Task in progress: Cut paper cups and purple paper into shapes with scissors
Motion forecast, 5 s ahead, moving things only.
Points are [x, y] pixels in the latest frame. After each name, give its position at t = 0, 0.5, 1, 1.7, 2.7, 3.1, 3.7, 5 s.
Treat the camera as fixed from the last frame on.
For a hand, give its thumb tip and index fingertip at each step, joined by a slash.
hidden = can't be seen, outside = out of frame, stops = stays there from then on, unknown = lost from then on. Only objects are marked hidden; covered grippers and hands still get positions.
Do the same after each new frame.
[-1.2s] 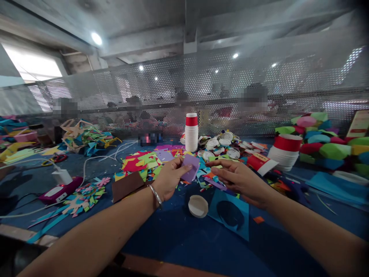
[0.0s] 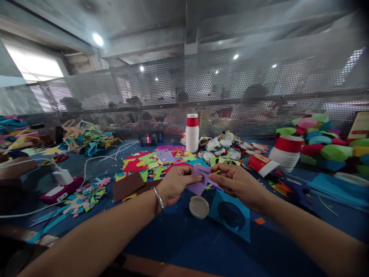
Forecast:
narrow purple paper strip: [210, 178] [207, 176] [211, 176] [214, 183] [211, 178] [204, 171] [198, 170] [210, 186]
wide purple paper piece: [197, 181] [200, 187] [182, 180] hidden [181, 186] hidden hidden hidden
small dark scissors: hidden hidden hidden hidden [224, 175] [214, 167] [216, 165] hidden
left hand: [208, 177]/[206, 174] [210, 182]/[207, 182] [187, 178]/[189, 171] [192, 168]/[197, 166] [191, 168]/[193, 167] [205, 174]/[205, 178] [204, 169]/[199, 171] [216, 181]/[210, 188]
right hand: [207, 174]/[209, 176] [206, 176]/[208, 180] [208, 180]/[209, 178] [221, 182]/[213, 176] [217, 181]/[224, 181] [208, 176]/[217, 177] [210, 172]/[215, 177] [209, 169]/[215, 182]

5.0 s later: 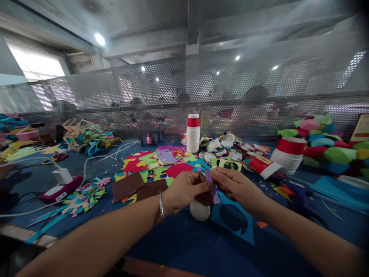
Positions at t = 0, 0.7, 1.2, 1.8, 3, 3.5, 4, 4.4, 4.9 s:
narrow purple paper strip: [212, 187] [204, 187] [199, 184] [198, 185] [194, 167] [193, 167] [194, 167] [192, 164] [193, 164]
left hand: [218, 183]/[212, 189] [211, 185]/[204, 189] [207, 184]/[201, 186] [206, 186]/[199, 187] [201, 169]/[198, 171] [201, 170]/[199, 172] [201, 169]/[197, 169] [201, 169]/[198, 167] [201, 169]/[197, 165]

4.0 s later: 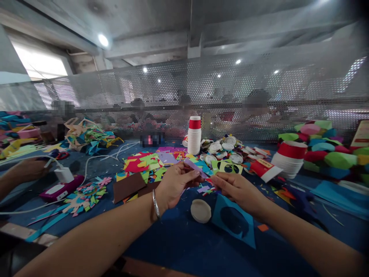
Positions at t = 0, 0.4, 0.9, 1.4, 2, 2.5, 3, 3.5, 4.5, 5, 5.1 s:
narrow purple paper strip: [195, 168] [194, 165] [195, 165] [196, 168] [198, 173] [199, 176] [198, 175] [196, 174] [198, 177] [195, 176] [195, 176]
left hand: [203, 170]/[199, 171] [203, 170]/[200, 169] [203, 170]/[199, 167] [203, 171]/[198, 168] [206, 173]/[199, 172] [212, 178]/[203, 177] [205, 173]/[199, 173] [205, 173]/[195, 172] [211, 176]/[190, 173] [210, 174]/[188, 175] [209, 174]/[188, 174]

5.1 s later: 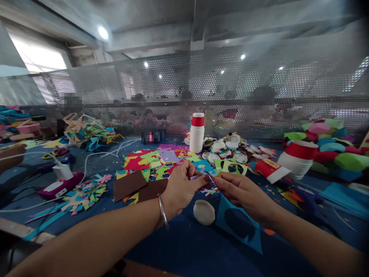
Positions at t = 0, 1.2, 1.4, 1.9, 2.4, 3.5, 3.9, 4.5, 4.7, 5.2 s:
narrow purple paper strip: [199, 177] [205, 177] [206, 177] [209, 180] [207, 177] [202, 174] [199, 167] [202, 169] stops
small dark scissors: [212, 178] [222, 171] [223, 171] [227, 174] [226, 176] [222, 174] [217, 176] [218, 180] stops
left hand: [215, 176]/[192, 175] [210, 175]/[209, 173] [209, 172]/[208, 171] [209, 174]/[209, 177] [211, 183]/[208, 173] [215, 181]/[203, 170] [209, 174]/[198, 160] [213, 179]/[197, 166] [214, 181]/[198, 168] [216, 180]/[198, 173]
right hand: [214, 179]/[221, 190] [217, 178]/[217, 182] [218, 178]/[217, 182] [219, 177]/[219, 182] [216, 181]/[214, 178] [216, 179]/[219, 185] [216, 180]/[217, 186] stops

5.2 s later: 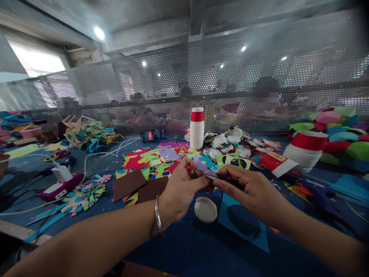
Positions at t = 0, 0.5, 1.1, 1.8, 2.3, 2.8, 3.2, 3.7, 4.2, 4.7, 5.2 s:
narrow purple paper strip: [203, 167] [204, 166] [201, 165] [198, 164] [204, 168] [205, 172] [206, 172] [204, 169] [218, 197] [213, 182] [221, 188]
small dark scissors: [219, 178] [220, 177] [219, 175] [222, 173] [224, 174] [224, 177] [221, 173] [215, 173] [228, 173] [227, 171] hidden
left hand: [216, 175]/[196, 170] [213, 173]/[202, 163] [213, 172]/[202, 164] [206, 166]/[202, 165] [214, 174]/[210, 170] [218, 178]/[214, 177] [219, 176]/[215, 176] [218, 177]/[215, 174] [220, 183]/[220, 198] [216, 172]/[213, 175] [222, 177]/[215, 179]
right hand: [215, 181]/[216, 184] [216, 180]/[220, 185] [215, 178]/[220, 185] [219, 176]/[221, 183] [219, 178]/[218, 184] [219, 180]/[219, 185] [222, 173]/[223, 183] [215, 178]/[217, 182] [218, 175]/[220, 180] stops

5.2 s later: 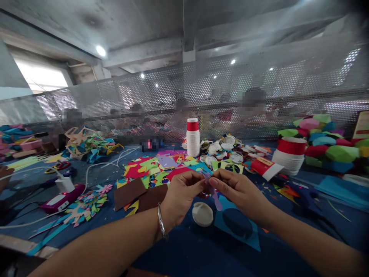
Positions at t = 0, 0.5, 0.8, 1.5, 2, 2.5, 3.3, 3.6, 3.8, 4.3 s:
narrow purple paper strip: [213, 191] [217, 195] [209, 186] [208, 181] [210, 186] [208, 183] [207, 180] [206, 181] [203, 184] [209, 193]
left hand: [214, 181]/[209, 183] [215, 182]/[208, 185] [209, 179]/[203, 181] [209, 180]/[197, 179] [211, 183]/[194, 183] [209, 182]/[195, 175] [206, 180]/[202, 177] [208, 186]/[205, 178] [206, 186]/[201, 177] [212, 199]/[216, 196]
right hand: [210, 179]/[213, 189] [210, 179]/[216, 192] [212, 175]/[218, 189] [210, 177]/[216, 189] [209, 179]/[215, 193] [214, 173]/[226, 187] [215, 170]/[220, 182] [218, 169]/[222, 181] [216, 172]/[227, 183] [220, 180]/[230, 181]

